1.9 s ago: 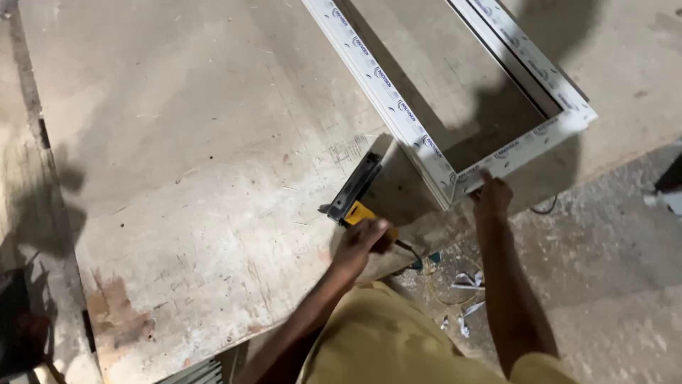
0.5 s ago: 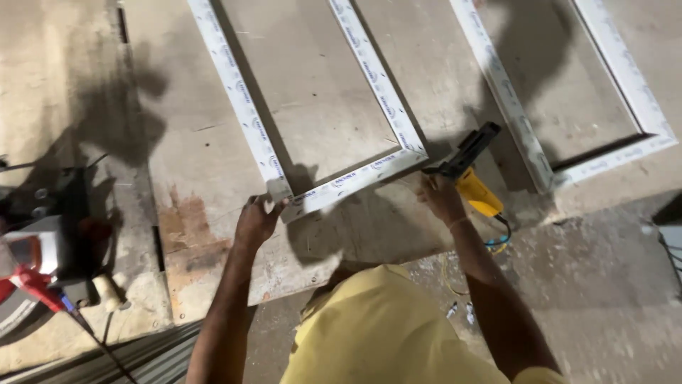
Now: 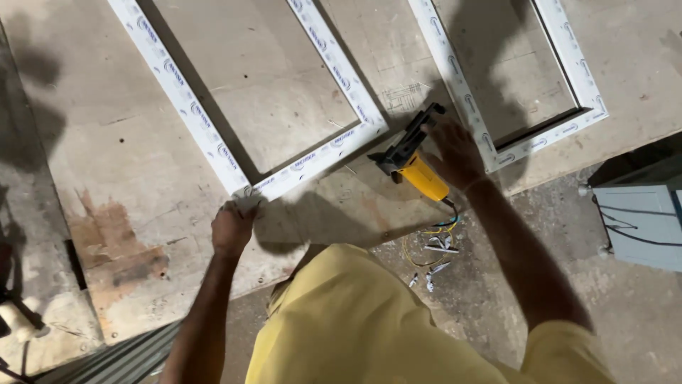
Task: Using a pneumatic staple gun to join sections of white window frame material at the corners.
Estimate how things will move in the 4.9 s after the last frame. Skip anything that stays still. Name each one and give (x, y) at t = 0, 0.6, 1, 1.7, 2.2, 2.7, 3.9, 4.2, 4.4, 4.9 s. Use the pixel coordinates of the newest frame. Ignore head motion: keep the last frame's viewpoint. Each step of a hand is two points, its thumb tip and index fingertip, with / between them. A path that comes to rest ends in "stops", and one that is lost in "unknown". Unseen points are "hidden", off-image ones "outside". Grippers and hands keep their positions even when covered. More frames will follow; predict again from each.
yellow and black power tool: (413, 162) (425, 176) (410, 178) (297, 155) (294, 140) (286, 165) (321, 143) (323, 165) (322, 151) (306, 171)
white window frame: (250, 75) (321, 72) stops
left hand: (256, 208)/(238, 211) (393, 230)/(384, 199) (365, 231)/(361, 198) (265, 169)/(269, 141) (317, 163)/(313, 133) (315, 203)/(315, 175) (325, 147)/(320, 124) (324, 193)/(324, 165) (330, 167)/(326, 140) (328, 205)/(328, 177)
right hand: (429, 149)/(431, 123) (441, 177)/(448, 179) (439, 172)/(434, 170) (337, 152)/(336, 159) (336, 140)/(327, 152) (337, 139)/(330, 155) (342, 132)/(332, 148) (345, 133)/(337, 148) (350, 139)/(342, 154) (352, 143)/(346, 159)

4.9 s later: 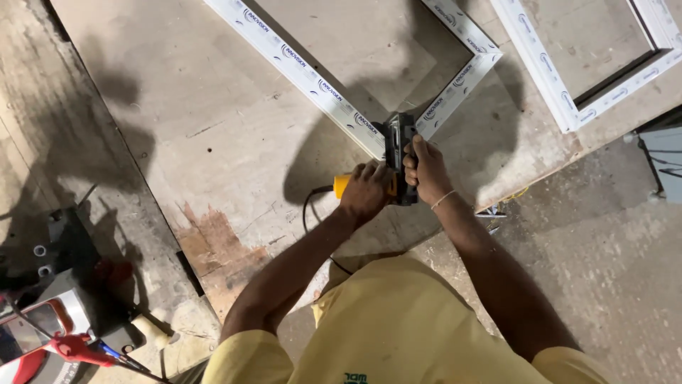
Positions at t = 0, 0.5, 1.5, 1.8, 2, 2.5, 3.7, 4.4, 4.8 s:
yellow and black power tool: (389, 173) (388, 167) (400, 162) (467, 249) (492, 264) (518, 224) (398, 183) (397, 186) (430, 198)
white window frame: (362, 53) (362, 53) (362, 53) (385, 75) (404, 80) (296, 137) (356, 178) stops
left hand: (392, 199)/(390, 171) (394, 187)/(391, 155) (393, 163)/(382, 136) (373, 162)/(378, 173) (407, 168)/(404, 175) (267, 251)/(249, 262) (402, 185)/(373, 174) (391, 181)/(373, 177) (452, 208)/(425, 199)
right hand: (418, 136)/(409, 152) (418, 137)/(410, 153) (419, 167)/(412, 180) (499, 250)/(488, 262) (523, 271)/(511, 281) (546, 223)/(538, 236) (406, 160)/(409, 171) (410, 165)/(414, 175) (419, 167)/(423, 176)

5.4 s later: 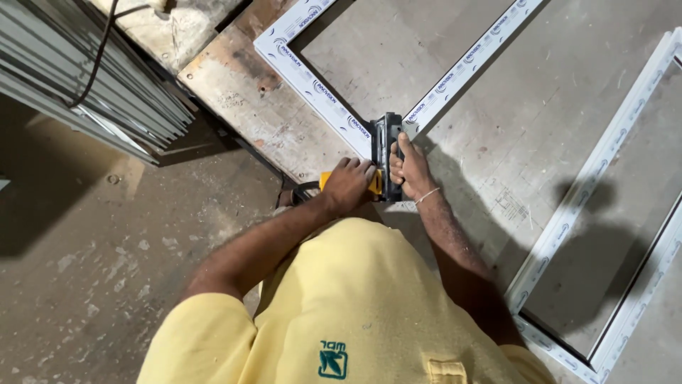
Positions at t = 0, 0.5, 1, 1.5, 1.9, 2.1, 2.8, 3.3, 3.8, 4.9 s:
yellow and black power tool: (377, 171) (377, 160) (377, 142) (395, 157) (426, 246) (417, 241) (414, 226) (412, 144) (404, 125) (399, 140)
white window frame: (389, 48) (389, 48) (389, 48) (387, 47) (381, 42) (397, 32) (393, 16) (400, 32) (399, 38) (399, 38)
left hand: (371, 199)/(370, 168) (370, 182)/(371, 154) (373, 156)/(369, 125) (383, 159)/(376, 122) (371, 155)/(381, 121) (390, 157)/(403, 120) outside (390, 128)/(369, 102) (391, 122)/(363, 100) (396, 154)/(397, 126)
right hand: (404, 132)/(393, 148) (403, 131)/(394, 147) (405, 132)/(395, 148) (415, 154)/(404, 169) (452, 257)/(436, 266) (442, 254)/(427, 262) (435, 235)/(420, 247) (443, 145)/(428, 156) (432, 116)/(421, 132) (428, 117)/(417, 135)

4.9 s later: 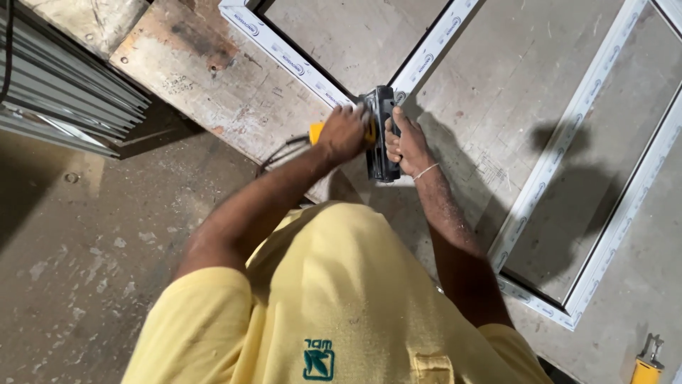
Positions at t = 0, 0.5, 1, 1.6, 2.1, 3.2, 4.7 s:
yellow and black power tool: (371, 132) (370, 125) (372, 141) (375, 143) (380, 148) (387, 262) (382, 188)
white window frame: (350, 37) (350, 37) (350, 37) (350, 37) (350, 37) (417, 96) (461, 103)
left hand: (369, 148)/(367, 117) (371, 132)/(361, 98) (373, 163)/(368, 128) (376, 172)/(374, 135) (374, 182)/(372, 150) (294, 151)/(290, 153) (371, 198)/(388, 177)
right hand: (398, 107)/(389, 126) (396, 108)/(389, 128) (397, 110)/(390, 131) (401, 111)/(393, 130) (404, 110)/(395, 132) (397, 271)/(389, 285) (417, 192)/(397, 197)

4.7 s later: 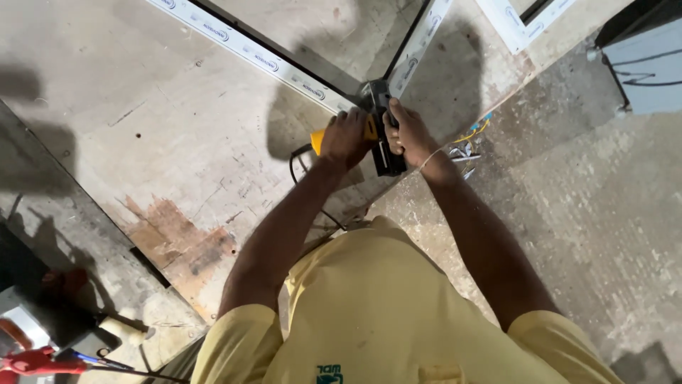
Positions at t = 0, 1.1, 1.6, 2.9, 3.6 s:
yellow and black power tool: (371, 130) (365, 120) (366, 137) (368, 132) (441, 248)
white window frame: (325, 37) (325, 37) (325, 37) (325, 37) (308, 10)
left hand: (375, 144)/(363, 114) (361, 127)/(355, 95) (369, 165)/(363, 131) (371, 156)/(365, 122) (326, 118)/(320, 75)
right hand: (394, 99)/(388, 122) (390, 96)/(382, 120) (391, 96)/(382, 119) (390, 93)/(383, 117) (462, 253)/(451, 264)

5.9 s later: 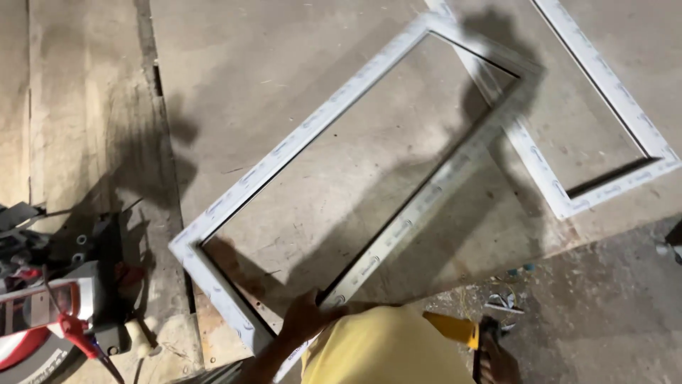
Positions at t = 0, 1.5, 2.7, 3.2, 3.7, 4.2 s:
yellow and black power tool: (469, 335) (393, 250) (374, 240) (387, 248) (394, 255) (391, 250)
white window frame: (357, 192) (334, 208) stops
left hand: (347, 311)/(326, 299) (365, 256)/(336, 248) (374, 241)/(356, 226) (391, 254)/(373, 236) (409, 277)/(390, 254) (404, 269)/(385, 251)
right hand: (487, 338)/(485, 354) (411, 232)/(415, 249) (384, 222)/(391, 236) (388, 222)/(395, 236) stops

